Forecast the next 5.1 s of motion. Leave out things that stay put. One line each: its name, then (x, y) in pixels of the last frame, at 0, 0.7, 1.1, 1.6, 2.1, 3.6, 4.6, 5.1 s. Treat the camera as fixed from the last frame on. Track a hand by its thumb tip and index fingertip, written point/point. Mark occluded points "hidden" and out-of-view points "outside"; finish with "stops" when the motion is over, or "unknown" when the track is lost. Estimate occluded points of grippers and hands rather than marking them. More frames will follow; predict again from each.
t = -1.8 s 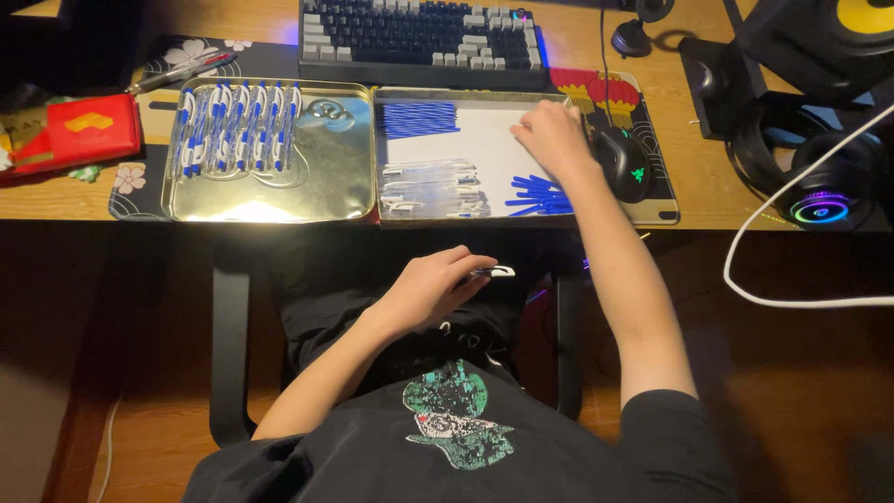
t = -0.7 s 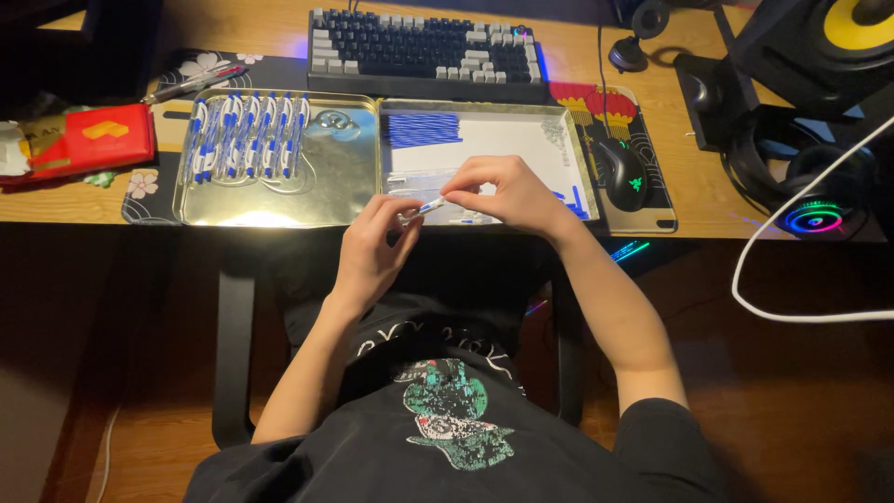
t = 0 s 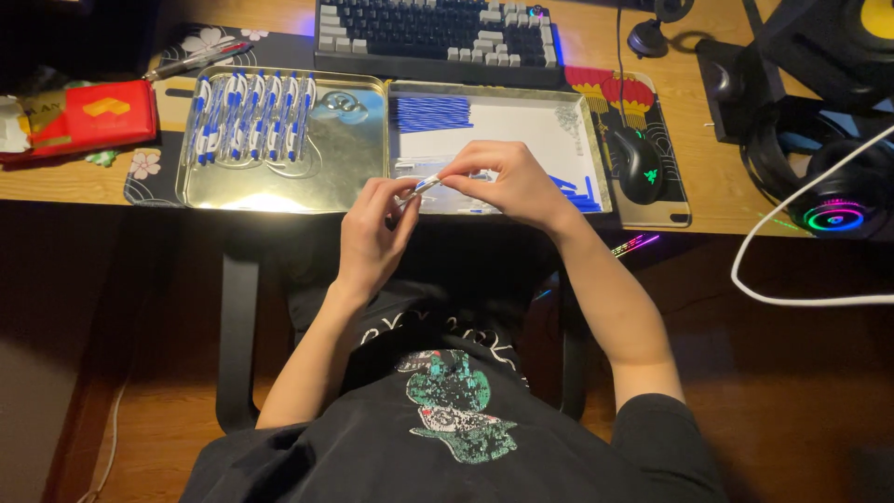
clear pen barrel with white clip: (412, 193) (413, 193) (401, 184) (394, 183) (374, 175) (368, 176) (394, 191) (397, 191)
left hand: (417, 199)/(418, 185) (418, 200)/(420, 185) (404, 191)/(405, 172) (399, 189)/(399, 169) (381, 182)/(378, 161) (372, 185)/(374, 167) (403, 199)/(408, 184) (402, 200)/(410, 186)
right hand: (442, 184)/(438, 181) (441, 179)/(434, 174) (469, 124)/(463, 119) (475, 133)/(474, 131) (466, 129)/(473, 131) (493, 162)/(485, 157) (530, 173)/(530, 173) (551, 157)/(552, 165)

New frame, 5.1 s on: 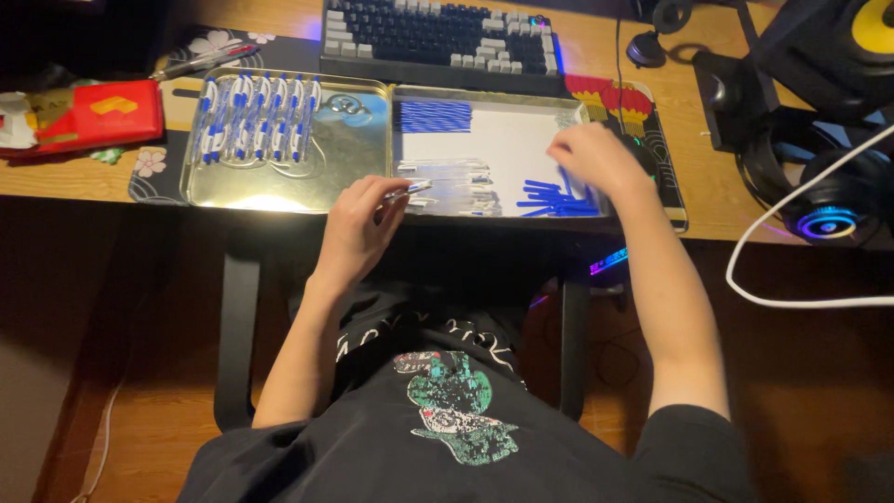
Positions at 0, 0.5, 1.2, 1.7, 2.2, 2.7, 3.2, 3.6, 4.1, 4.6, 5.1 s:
clear pen barrel with white clip: (401, 191) (407, 194) (412, 201) (409, 201) (408, 200) (408, 200) (426, 215) (420, 221) (451, 230) (450, 227) (457, 233)
blue pen plunger: hidden (556, 177) (475, 170) (460, 178) (454, 182) (452, 183) (466, 202) (477, 216) (491, 234) hidden hidden
left hand: (406, 201)/(414, 187) (410, 205)/(418, 192) (418, 207)/(425, 195) (417, 206)/(424, 193) (413, 205)/(420, 193) (410, 204)/(419, 192) (436, 219)/(446, 213) (443, 226)/(456, 220) (458, 234)/(464, 225) (460, 237)/(467, 223) (464, 239)/(468, 231)
right hand: (551, 163)/(552, 170) (547, 172)/(556, 173) (479, 164)/(485, 148) (463, 173)/(471, 158) (454, 183)/(463, 166) (452, 185)/(456, 171) (453, 236)/(473, 144) (434, 248)/(465, 154) (532, 231)/(532, 178) (508, 254)/(517, 178) (499, 259)/(511, 182)

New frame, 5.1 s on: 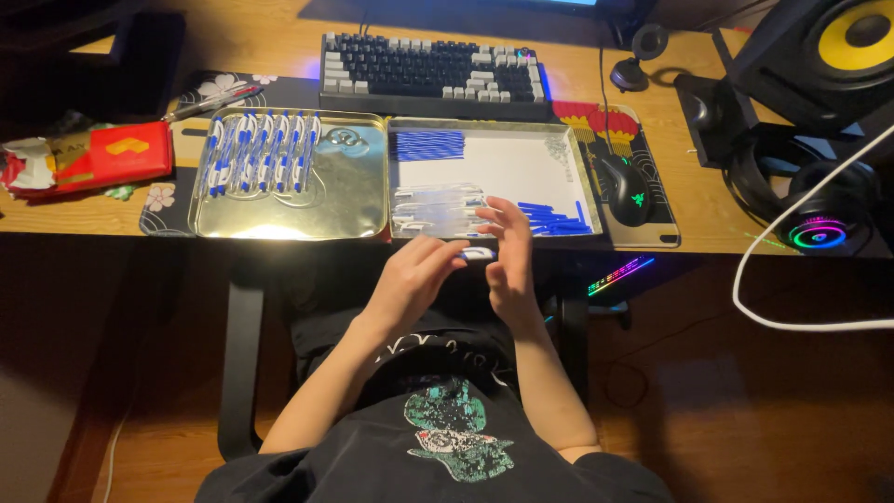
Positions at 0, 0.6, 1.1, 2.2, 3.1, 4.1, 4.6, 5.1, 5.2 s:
clear pen barrel with white clip: (453, 253) (454, 255) (447, 244) (356, 197) (293, 194) (325, 162) (359, 162) (344, 168) (348, 173)
blue pen plunger: hidden (493, 255) (482, 242) (385, 177) hidden hidden hidden hidden hidden
black computer mouse: (623, 189) (623, 189) (625, 175) (634, 167) stops
left hand: (460, 258)/(463, 250) (462, 258)/(462, 251) (450, 250)/(453, 242) (353, 198)/(361, 185) (299, 191)/(225, 153) (333, 171)/(333, 172) (361, 176)/(363, 145) (349, 175)/(343, 159) (349, 177)/(341, 176)
right hand: (492, 275)/(502, 202) (584, 200)/(573, 181) (615, 177)/(634, 149) (619, 170)/(639, 144) stops

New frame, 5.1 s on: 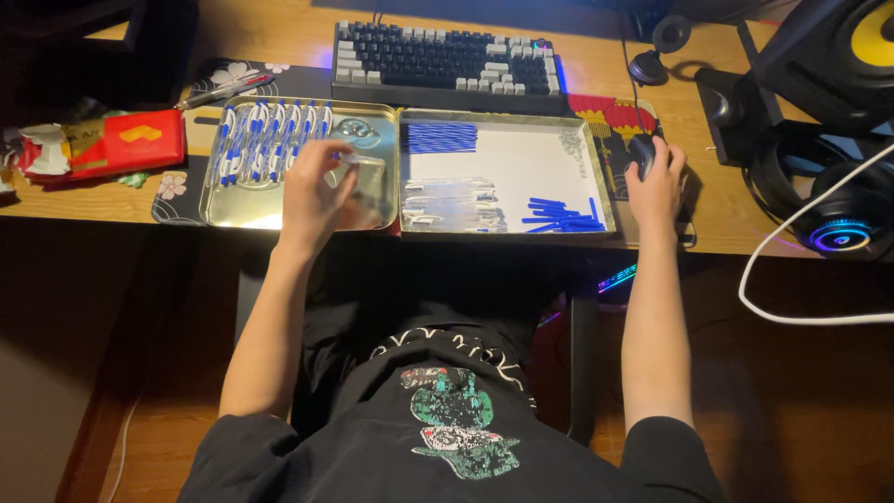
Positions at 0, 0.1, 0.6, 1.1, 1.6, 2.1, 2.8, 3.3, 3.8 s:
clear pen barrel with white clip: (352, 159) (356, 165) (360, 154) (348, 141) (336, 139) (330, 136) (325, 149) stops
left hand: (357, 167)/(351, 150) (357, 169)/(349, 167) (343, 172)/(336, 171) (333, 166)/(330, 173) (315, 163)/(318, 168) (318, 162)/(320, 166) (441, 193)/(440, 189) (438, 175)/(443, 175) (424, 174)/(427, 180)
right hand: (632, 165)/(654, 140) (633, 166)/(653, 140) (634, 165)/(653, 141) (632, 162)/(655, 139) (642, 149)/(667, 132) (648, 151)/(668, 138) (651, 152)/(668, 140) (656, 151)/(674, 138) (595, 146)/(592, 161)

